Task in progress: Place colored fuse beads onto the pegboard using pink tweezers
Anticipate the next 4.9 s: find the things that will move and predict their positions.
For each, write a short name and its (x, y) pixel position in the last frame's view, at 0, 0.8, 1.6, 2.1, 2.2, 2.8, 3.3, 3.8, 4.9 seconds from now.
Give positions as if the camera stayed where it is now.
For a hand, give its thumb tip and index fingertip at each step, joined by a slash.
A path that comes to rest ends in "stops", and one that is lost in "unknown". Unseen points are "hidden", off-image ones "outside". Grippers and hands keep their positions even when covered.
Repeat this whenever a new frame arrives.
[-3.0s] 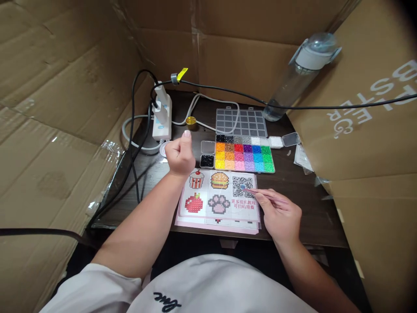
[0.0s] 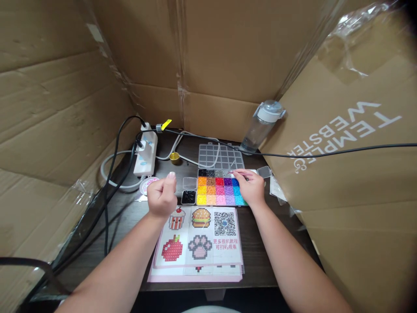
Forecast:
pink tweezers: (242, 175) (241, 175) (240, 174) (243, 173) (244, 174) (251, 237) (248, 240) (249, 239) (251, 235)
left hand: (172, 174)/(163, 196) (174, 175)/(164, 195) (174, 175)/(165, 195) (174, 175)/(164, 195) (173, 175)/(164, 195) (175, 175)/(166, 196) (174, 174)/(166, 195) (174, 175)/(166, 196) (178, 176)/(171, 198)
right hand: (235, 172)/(233, 172) (233, 172)/(232, 173) (233, 172)/(232, 173) (236, 171)/(234, 172) (237, 172)/(236, 173) (239, 236)/(236, 232) (237, 237)/(233, 233) (236, 236)/(232, 232) (240, 234)/(241, 227)

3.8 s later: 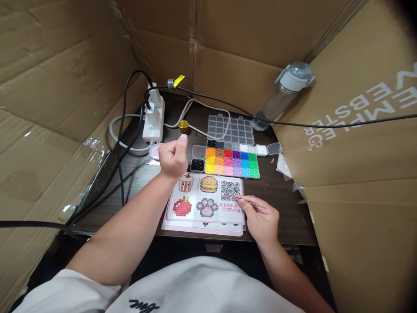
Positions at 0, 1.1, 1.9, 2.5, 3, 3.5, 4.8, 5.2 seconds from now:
pink tweezers: (251, 203) (253, 200) (262, 196) (254, 145) (252, 147) (252, 148) (256, 204) (252, 205)
right hand: (240, 200)/(236, 196) (244, 198)/(244, 194) (252, 194)/(253, 189) (248, 142)/(245, 143) (244, 144)/(241, 144) (243, 145)/(240, 145) (245, 202)/(240, 199) (241, 203)/(237, 200)

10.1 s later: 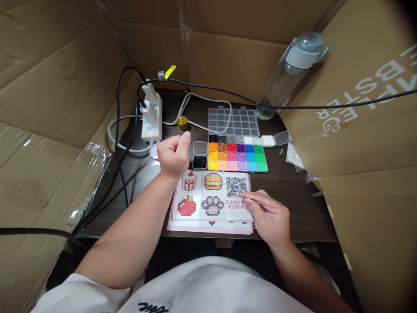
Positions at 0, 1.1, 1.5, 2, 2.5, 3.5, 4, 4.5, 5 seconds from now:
pink tweezers: (257, 201) (259, 201) (264, 198) (272, 139) (259, 138) stops
right hand: (246, 200)/(241, 197) (247, 200)/(243, 196) (253, 196)/(249, 193) (265, 138)/(262, 137) (252, 134)/(249, 135) (247, 136)/(244, 136) (245, 137)/(242, 138) (246, 137)/(243, 138) (249, 136)/(246, 136)

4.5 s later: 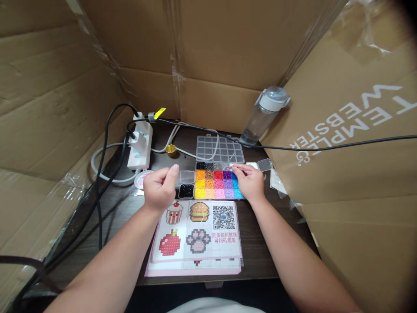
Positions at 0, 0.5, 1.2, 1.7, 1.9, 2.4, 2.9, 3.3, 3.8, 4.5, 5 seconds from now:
pink tweezers: (240, 168) (242, 168) (250, 239) (245, 237) (244, 237) (247, 235) (251, 162) (240, 167) stops
right hand: (233, 167)/(230, 168) (236, 166)/(233, 166) (239, 234)/(233, 231) (236, 235)/(230, 230) (235, 235)/(229, 230) (237, 233)/(232, 229) (243, 160)/(240, 162) (234, 164)/(232, 165) stops

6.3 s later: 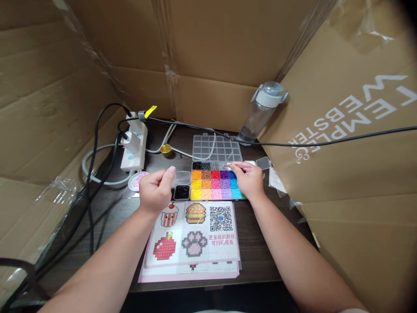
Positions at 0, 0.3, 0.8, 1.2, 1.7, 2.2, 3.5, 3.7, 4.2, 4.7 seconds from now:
pink tweezers: (238, 166) (242, 166) (259, 181) (249, 241) (244, 242) (243, 242) (248, 240) stops
left hand: (173, 169)/(164, 191) (173, 168)/(165, 190) (171, 168)/(165, 189) (172, 169)/(165, 191) (173, 168)/(166, 191) (172, 167)/(165, 190) (171, 167)/(160, 190) (174, 169)/(156, 188) (171, 172)/(155, 186) (168, 181)/(153, 188)
right hand: (231, 164)/(229, 165) (235, 164)/(232, 165) (247, 180)/(242, 178) (238, 238)/(232, 235) (233, 239)/(228, 236) (232, 239)/(227, 236) (235, 238)/(231, 234) stops

